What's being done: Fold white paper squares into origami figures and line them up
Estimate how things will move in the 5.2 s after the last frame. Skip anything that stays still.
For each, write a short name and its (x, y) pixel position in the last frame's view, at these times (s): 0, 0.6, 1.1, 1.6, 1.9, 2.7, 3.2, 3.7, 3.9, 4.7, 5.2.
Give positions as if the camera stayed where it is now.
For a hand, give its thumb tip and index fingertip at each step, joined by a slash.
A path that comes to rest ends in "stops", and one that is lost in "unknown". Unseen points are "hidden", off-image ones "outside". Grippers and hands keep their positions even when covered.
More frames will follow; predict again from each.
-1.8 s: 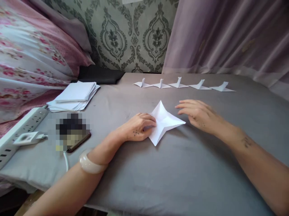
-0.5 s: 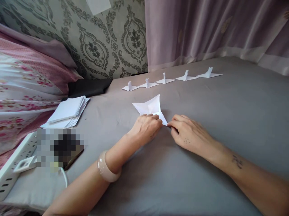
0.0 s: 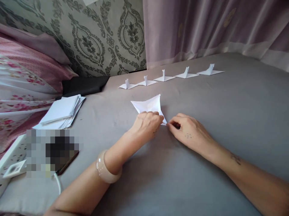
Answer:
left hand: (158, 122)/(157, 126) (153, 123)/(157, 127) (163, 125)/(160, 130) (166, 122)/(163, 129) (160, 125)/(163, 129) (158, 124)/(163, 128) (160, 121)/(162, 127) (164, 120)/(161, 124) stops
right hand: (171, 124)/(170, 129) (174, 124)/(168, 125) (174, 124)/(173, 130) (184, 132)/(175, 133) (185, 130)/(175, 131) (184, 124)/(174, 125) (178, 125)/(173, 126) (174, 122)/(172, 125) (173, 122)/(172, 125) (173, 123)/(171, 126) (172, 122)/(175, 126)

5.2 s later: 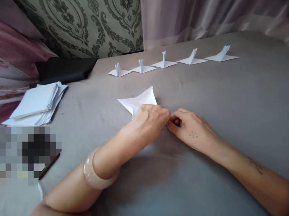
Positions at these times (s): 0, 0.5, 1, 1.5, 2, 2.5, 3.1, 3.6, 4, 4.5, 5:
white folded origami paper: (140, 103) (139, 103) (138, 103) (138, 102) (138, 102) (139, 103) (139, 102) (139, 101) (139, 101) (144, 103) (145, 112)
left hand: (158, 119)/(157, 126) (161, 117)/(157, 121) (160, 116)/(159, 119) (158, 116)/(157, 121) (158, 116)/(158, 120) (160, 117)/(160, 119) (160, 117)/(162, 118) (160, 115)/(160, 118) (158, 117)/(159, 121) (149, 126)/(159, 114) (137, 127)/(139, 126)
right hand: (170, 120)/(173, 126) (187, 128)/(175, 126) (184, 129)/(169, 123) (171, 123)/(171, 125) (170, 122)/(171, 126) (170, 123)/(171, 125) (174, 123)/(173, 124) (178, 129)/(164, 124) (181, 132)/(167, 126) (181, 131)/(166, 126) (178, 129)/(171, 128)

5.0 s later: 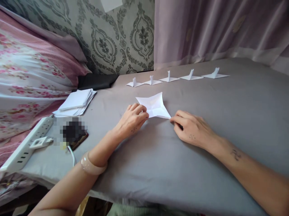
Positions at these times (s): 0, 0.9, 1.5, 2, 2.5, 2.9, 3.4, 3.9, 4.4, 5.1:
white folded origami paper: (153, 108) (150, 103) (144, 106) (147, 109) (146, 105) (145, 105) (141, 109) (140, 104) (143, 105) (144, 104)
left hand: (147, 117)/(148, 118) (133, 118)/(134, 119) (135, 115)/(135, 118) (137, 117)/(141, 120) (139, 119)/(145, 117) (139, 121)/(148, 115) (131, 118)/(135, 114) (132, 116)/(133, 114) (133, 117)/(136, 115) (137, 114)/(138, 118)
right hand: (177, 122)/(172, 123) (146, 116)/(151, 120) (147, 112)/(149, 115) (142, 110)/(147, 112) (150, 111)/(150, 111) (146, 106)/(147, 109) (139, 109)/(138, 112) (139, 110)/(138, 114) (148, 114)/(145, 114) (147, 115)/(149, 118)

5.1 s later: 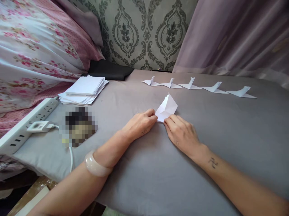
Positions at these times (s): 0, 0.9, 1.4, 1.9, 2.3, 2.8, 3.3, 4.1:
white folded origami paper: (166, 110) (166, 109) (166, 109) (165, 110) (164, 110) (165, 109) (183, 104) (190, 110)
left hand: (156, 120)/(154, 123) (156, 121)/(155, 123) (154, 120)/(149, 125) (150, 122)/(148, 125) (140, 118)/(142, 121) (141, 114)/(143, 114) (153, 109)/(149, 110) (178, 103)/(180, 103)
right hand: (167, 122)/(168, 127) (168, 122)/(168, 127) (168, 122)/(168, 128) (165, 128)/(161, 125) (158, 130)/(154, 121) (165, 121)/(165, 124) (204, 109)/(196, 110) (191, 126)/(186, 124)

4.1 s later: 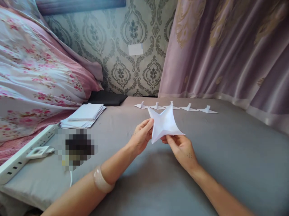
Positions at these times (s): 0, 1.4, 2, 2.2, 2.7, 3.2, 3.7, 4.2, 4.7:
white folded origami paper: (164, 124) (156, 133) (171, 134) (171, 135) (166, 145) (159, 145) (157, 144) (161, 141) (161, 141)
left hand: (155, 120)/(159, 120) (157, 131)/(159, 135) (163, 138)/(164, 132) (160, 134)/(161, 133) (155, 130)/(155, 133) (154, 129)/(154, 131) (154, 130)/(154, 131) (154, 129)/(153, 130) (153, 127)/(152, 129)
right hand: (166, 134)/(165, 135) (165, 143)/(160, 139) (166, 144)/(159, 134) (164, 147)/(158, 136) (176, 138)/(174, 132) (164, 162)/(157, 148) (168, 160)/(159, 152) (168, 149)/(163, 140) (166, 148)/(163, 138)

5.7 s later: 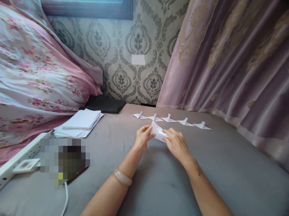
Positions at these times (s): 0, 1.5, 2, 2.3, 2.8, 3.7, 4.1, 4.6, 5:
white folded origami paper: (158, 132) (160, 139) (159, 139) (159, 145) (162, 144) (160, 140) (162, 147) (158, 140) (157, 142)
left hand: (154, 126)/(152, 127) (155, 132)/(154, 130) (158, 133)/(158, 133) (159, 133)/(159, 133) (159, 134)/(159, 134) (160, 135)/(161, 134) (160, 136)/(160, 136) (158, 133)/(157, 133) (159, 134)/(159, 134)
right hand: (165, 137)/(161, 132) (160, 137)/(158, 138) (159, 138)/(159, 140) (159, 138)/(158, 140) (160, 135)/(161, 135) (161, 133)/(159, 135) (160, 133)/(160, 134) (158, 136)/(159, 138) (159, 136)/(157, 139)

